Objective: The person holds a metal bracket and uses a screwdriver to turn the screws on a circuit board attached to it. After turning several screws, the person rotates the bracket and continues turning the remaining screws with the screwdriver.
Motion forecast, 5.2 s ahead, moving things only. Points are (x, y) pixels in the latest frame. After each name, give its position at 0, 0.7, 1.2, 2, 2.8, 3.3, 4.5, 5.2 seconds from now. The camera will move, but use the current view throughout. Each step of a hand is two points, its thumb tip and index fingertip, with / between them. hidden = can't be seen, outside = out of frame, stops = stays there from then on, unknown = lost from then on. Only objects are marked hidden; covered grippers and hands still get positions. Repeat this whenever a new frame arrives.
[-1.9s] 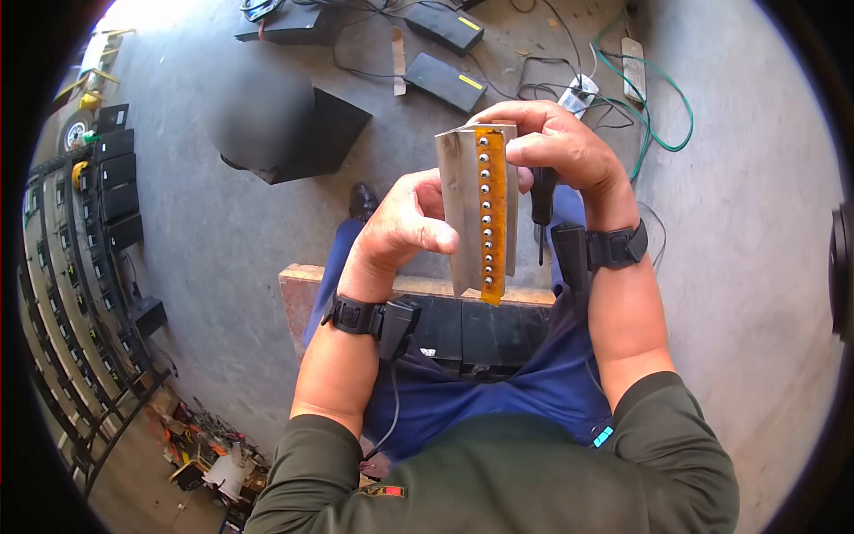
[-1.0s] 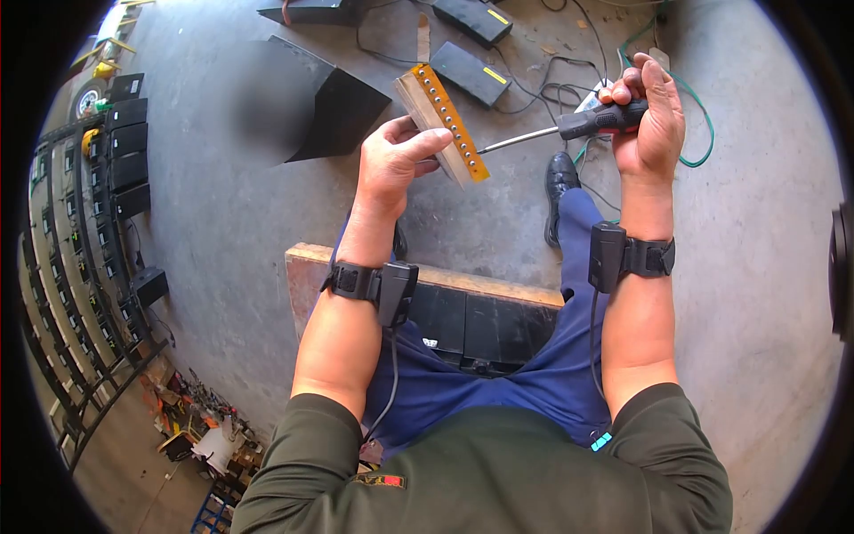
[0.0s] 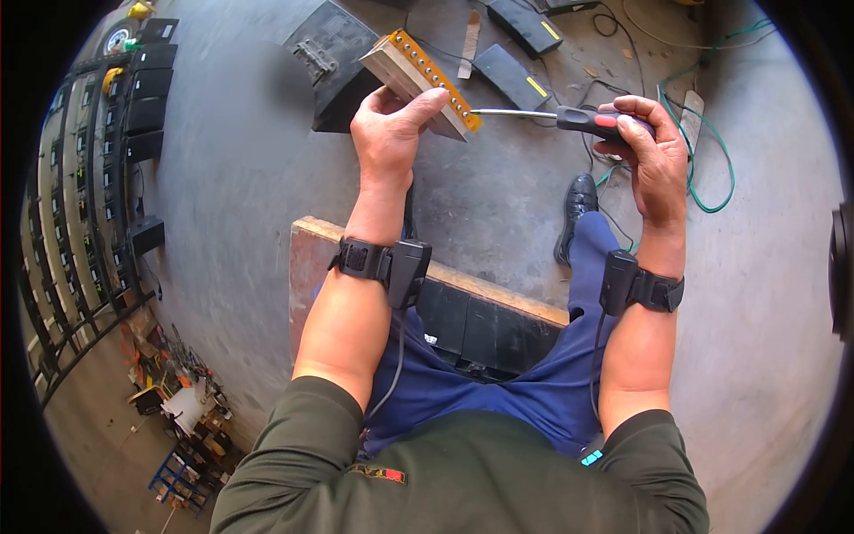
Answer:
metal bracket with orange circuit board: (420, 84) (418, 82) (392, 75) (393, 78) (389, 78) (392, 77) (398, 79) (400, 80)
black and red screwdriver: (576, 120) (572, 118) (546, 114) stops
left hand: (442, 93)/(419, 80) (440, 92)/(413, 79) (427, 89)/(381, 74) (428, 92)/(379, 76) (420, 89)/(380, 78) (423, 92)/(383, 77) (426, 93)/(389, 78) unknown
right hand: (623, 116)/(615, 99) (617, 113)/(611, 98) (587, 112)/(585, 104) (574, 129)/(589, 86) (580, 112)/(583, 95) (587, 105)/(583, 93) (583, 112)/(591, 86) (582, 115)/(593, 78)

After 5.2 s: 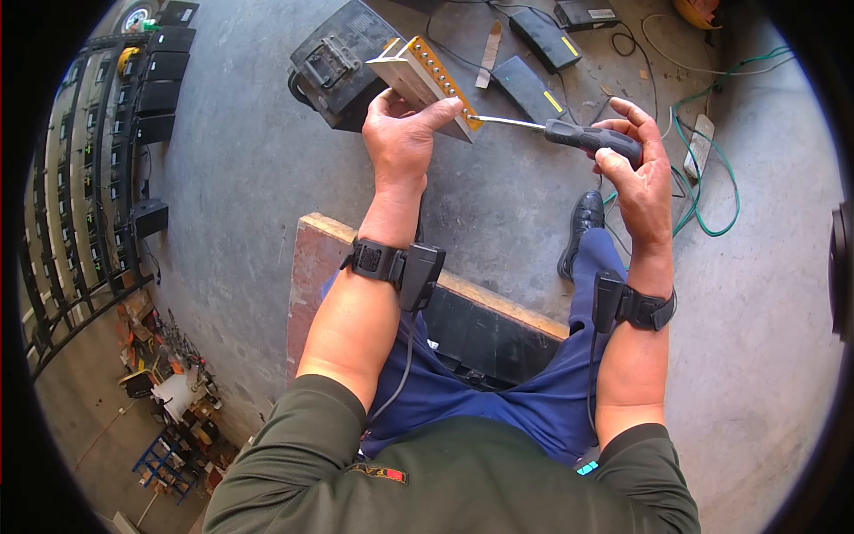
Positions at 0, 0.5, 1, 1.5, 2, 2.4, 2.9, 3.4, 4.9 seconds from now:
right hand: (604, 137)/(615, 101) (605, 135)/(617, 103) (603, 136)/(612, 106) (602, 139)/(611, 106) (602, 140)/(610, 107) (598, 134)/(603, 116) (598, 137)/(596, 119) stops

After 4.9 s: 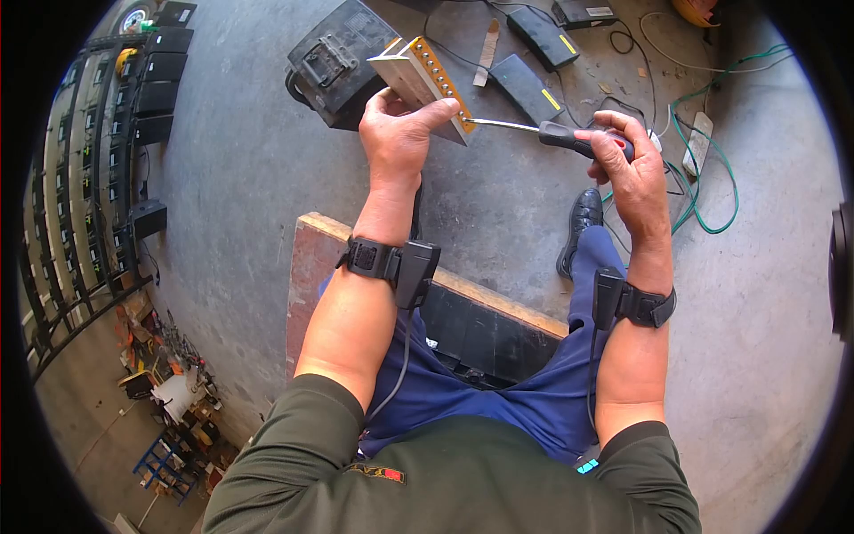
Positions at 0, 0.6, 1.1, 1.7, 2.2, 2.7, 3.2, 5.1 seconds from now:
right hand: (591, 135)/(593, 116) (590, 143)/(594, 116) (590, 139)/(594, 120) (594, 135)/(595, 120) (575, 155)/(587, 117) (575, 150)/(586, 122) (586, 146)/(597, 122) (593, 135)/(598, 107)

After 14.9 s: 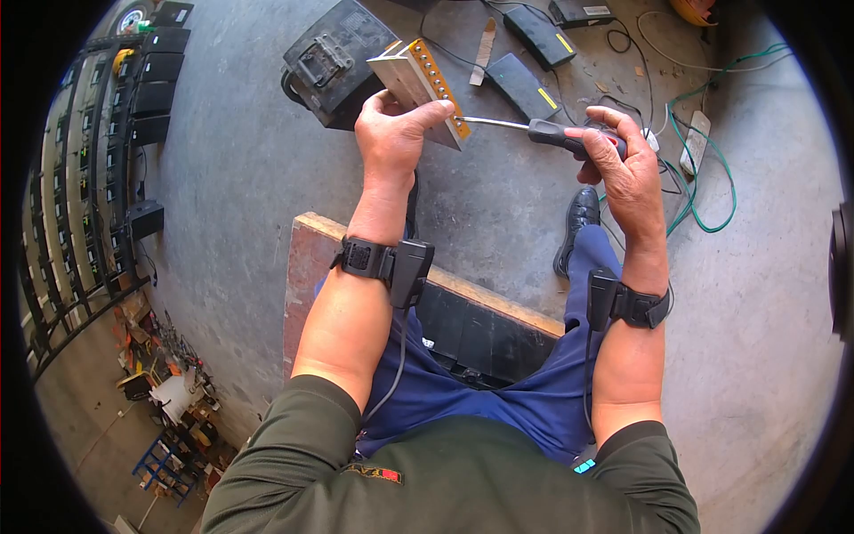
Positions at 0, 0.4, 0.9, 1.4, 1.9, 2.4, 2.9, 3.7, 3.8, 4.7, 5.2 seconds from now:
left hand: (447, 106)/(413, 87) (446, 105)/(412, 87) (445, 105)/(413, 86) (445, 106)/(415, 88) (443, 107)/(413, 88) (436, 108)/(411, 91) (426, 101)/(408, 89) (426, 97)/(413, 89) (421, 93)/(413, 89) (426, 93)/(408, 90) (442, 104)/(407, 87)
right hand: (584, 134)/(587, 112) (582, 138)/(589, 110) (583, 138)/(589, 112) (581, 136)/(586, 116) (580, 144)/(587, 117) (578, 140)/(577, 134) (589, 140)/(587, 127) stops

